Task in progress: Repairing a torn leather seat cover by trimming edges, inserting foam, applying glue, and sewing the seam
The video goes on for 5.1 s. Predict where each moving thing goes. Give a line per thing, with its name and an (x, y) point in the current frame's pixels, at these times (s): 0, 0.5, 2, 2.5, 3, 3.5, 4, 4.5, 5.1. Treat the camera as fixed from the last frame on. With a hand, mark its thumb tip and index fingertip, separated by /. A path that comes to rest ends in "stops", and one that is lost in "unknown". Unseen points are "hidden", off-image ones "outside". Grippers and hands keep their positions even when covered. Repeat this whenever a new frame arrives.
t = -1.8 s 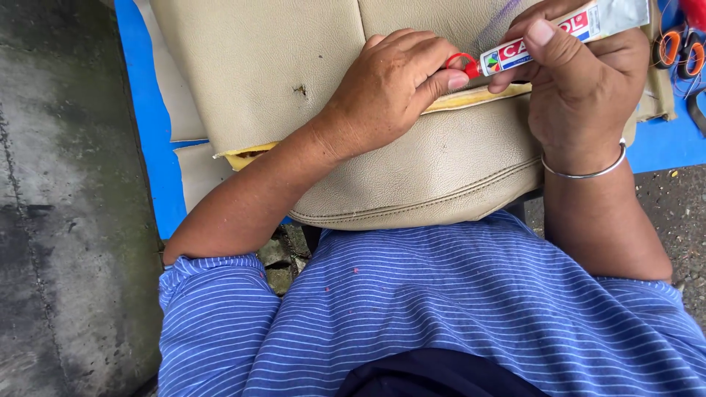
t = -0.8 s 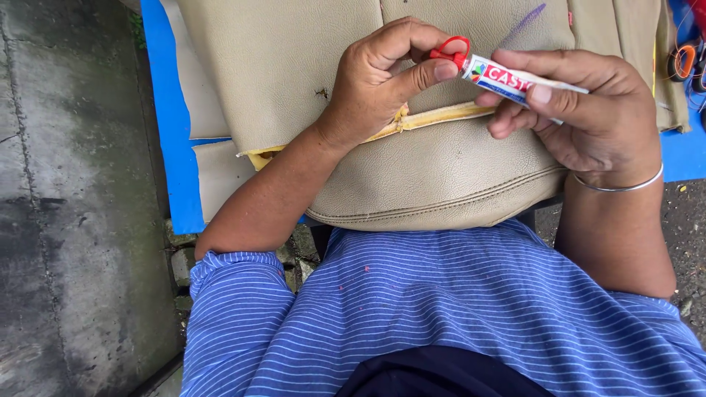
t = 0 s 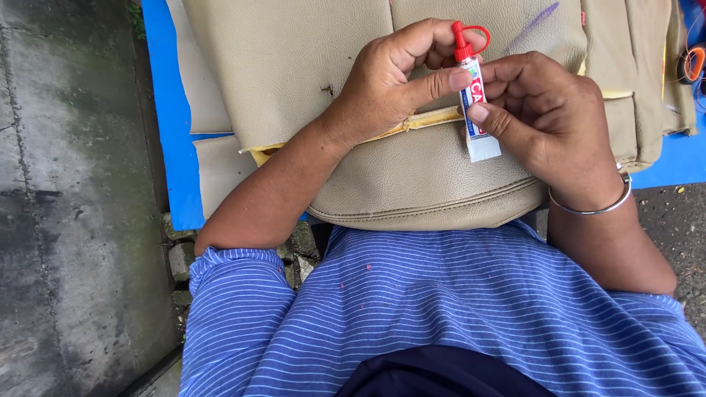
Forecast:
Castol glue tube: (477, 110) (451, 94) (418, 70) (422, 77) (410, 71) (409, 77) (414, 82) stops
red nozzle cap with loop: (462, 43) (451, 29) (433, 1) (459, 16) (458, 16) (466, 14) (473, 24) (472, 27) (463, 23)
left hand: (468, 76)/(475, 50) (455, 52)/(468, 44) (425, 16)/(439, 12) (450, 32)/(442, 13) (430, 19)/(434, 15) (434, 29)/(437, 12) (443, 35)/(440, 12) (444, 38)/(439, 16) (442, 40)/(441, 36)
right hand: (469, 115)/(477, 78) (469, 86)/(486, 55) (472, 12)/(468, 8) outside/(465, 13) (466, 11)/(453, 5) (467, 22)/(457, 20) (475, 39)/(453, 15) (481, 55)/(452, 14) (488, 39)/(476, 30)

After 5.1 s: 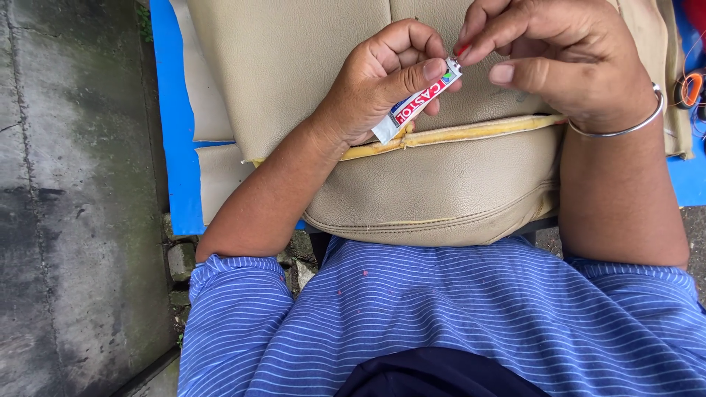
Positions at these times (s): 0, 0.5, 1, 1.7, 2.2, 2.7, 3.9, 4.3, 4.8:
Castol glue tube: (417, 100) (417, 102) (423, 100) (424, 103) (422, 102) (420, 103) (412, 107) (445, 82) (449, 90)
red nozzle cap with loop: (462, 50) (489, 35) (512, 10) (475, 58) (471, 56) (473, 62) (473, 62) (487, 54) (466, 45)
left hand: (441, 66)/(441, 61) (442, 64)/(441, 62) (443, 71)/(448, 57) (447, 78)/(448, 64) (447, 77)/(446, 66) (445, 67)/(449, 65) (441, 65)/(442, 66) (469, 90)/(458, 64) (434, 45)/(435, 25)
right hand: (486, 66)/(475, 57) (500, 30)/(514, 40) (512, 15)/(526, 1) (473, 54)/(480, 28) (479, 62)/(470, 37) (470, 68)/(461, 41) (479, 59)/(478, 40) (497, 76)/(489, 78) (479, 115)/(452, 101)

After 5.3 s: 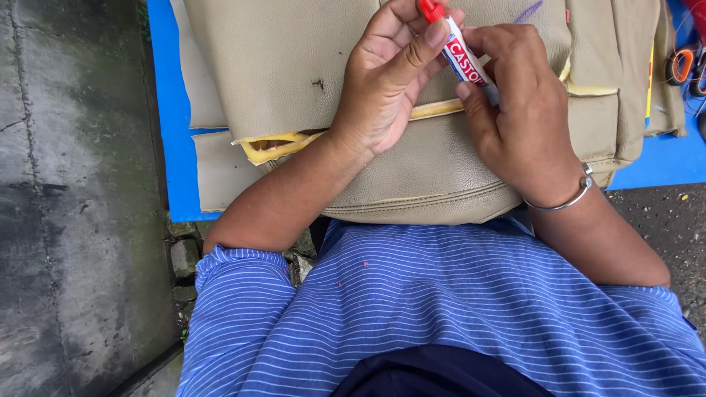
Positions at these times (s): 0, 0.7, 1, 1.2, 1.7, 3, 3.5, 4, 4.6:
Castol glue tube: (466, 62) (481, 60) (464, 69) (479, 85) (496, 73) (497, 23) (564, 7) (544, 22) (502, 29)
red nozzle cap with loop: (430, 9) (442, 14) (413, 28) (416, 34) (438, 30) hidden outside (472, 50) (440, 74)
beige leather seat cover: (428, 87) (428, 87) (428, 87) (428, 87) (428, 87) hidden hidden hidden (410, 74)
left hand: (437, 31)/(438, 12) (426, 27)/(432, 2) (433, 37)/(431, 9) (441, 46)/(438, 11) (444, 56)/(443, 2) unknown
right hand: (463, 81)/(470, 37) (472, 81)/(476, 47) (471, 82)/(459, 58) (489, 76)/(457, 69) (510, 57)/(468, 60) (500, 49)/(502, 6) (541, 24)/(574, 3) (517, 25)/(534, 17) (448, 56)/(459, 50)

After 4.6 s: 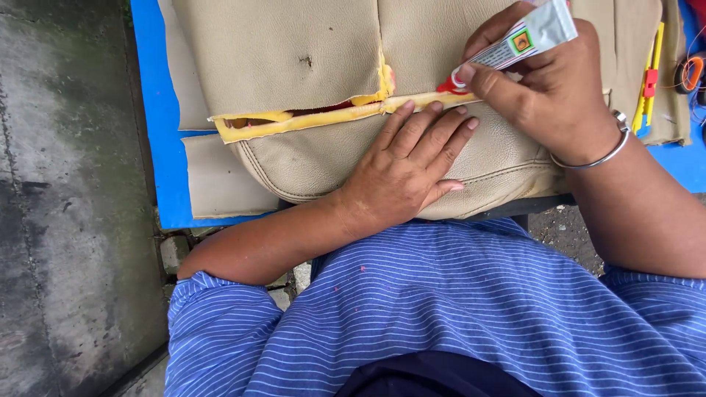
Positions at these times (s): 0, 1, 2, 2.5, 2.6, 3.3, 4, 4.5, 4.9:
Castol glue tube: (516, 43) (593, 33) (612, 47) (468, 93) (448, 70) (431, 64) (420, 64) (350, 67) (335, 80)
red nozzle cap with loop: (449, 86) (504, 75) (539, 81) (476, 87) (463, 88) (374, 96) (382, 103) (312, 110) (318, 119)
beige leather seat cover: (414, 81) (418, 75) (419, 74) (403, 86) (399, 85) (401, 89) (398, 90) (387, 94) (381, 98)
left hand: (464, 186)/(474, 123) (467, 75)/(458, 74) (463, 85)/(456, 79) (385, 96)/(374, 77) (368, 100)/(363, 83) (357, 95)/(368, 85) (341, 99)/(346, 94) (313, 143)/(288, 122) (286, 126)/(282, 126)
right hand: (458, 68)/(469, 62) (524, 50)/(529, 59) (555, 62)/(565, 57) (459, 95)/(437, 73) (435, 82)/(423, 69) (392, 82)/(396, 74) (397, 82)/(391, 75) (318, 93)/(321, 90) (325, 102)/(320, 92)

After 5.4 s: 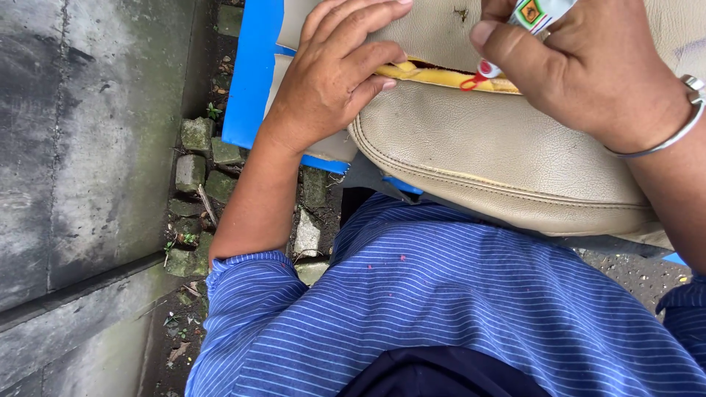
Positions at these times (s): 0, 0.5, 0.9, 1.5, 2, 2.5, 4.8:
Castol glue tube: (525, 19) (446, 25) (436, 51) (455, 65) (466, 61) (475, 76) outside
red nozzle cap with loop: (478, 78) (410, 95) (405, 91) hidden hidden hidden outside
beige leather seat cover: (534, 75) (514, 80) (510, 81) (520, 81) (529, 82) (540, 81) (557, 71)
left hand: (399, 76)/(401, 55) (384, 48)/(383, 39) (376, 38)/(379, 36) (399, 63)/(403, 39) (412, 61)/(413, 63) (419, 48)/(427, 51) (441, 122)/(455, 53)
right hand: (481, 23)/(491, 47) (405, 20)/(437, 65) (391, 64)/(402, 53) (445, 89)/(472, 46) (474, 69)/(479, 54) (466, 104)/(481, 51) outside

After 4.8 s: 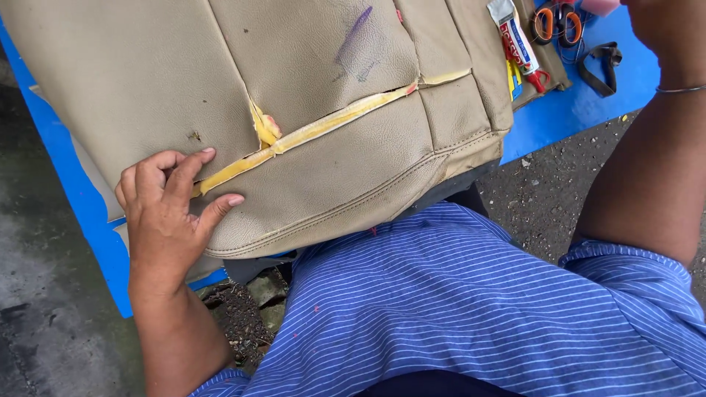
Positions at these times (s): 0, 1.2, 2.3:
left hand: (242, 199)/(208, 151) (246, 190)/(210, 149) (356, 168)/(355, 104)
right hand: (661, 24)/(643, 19) (589, 31)/(580, 19) outside

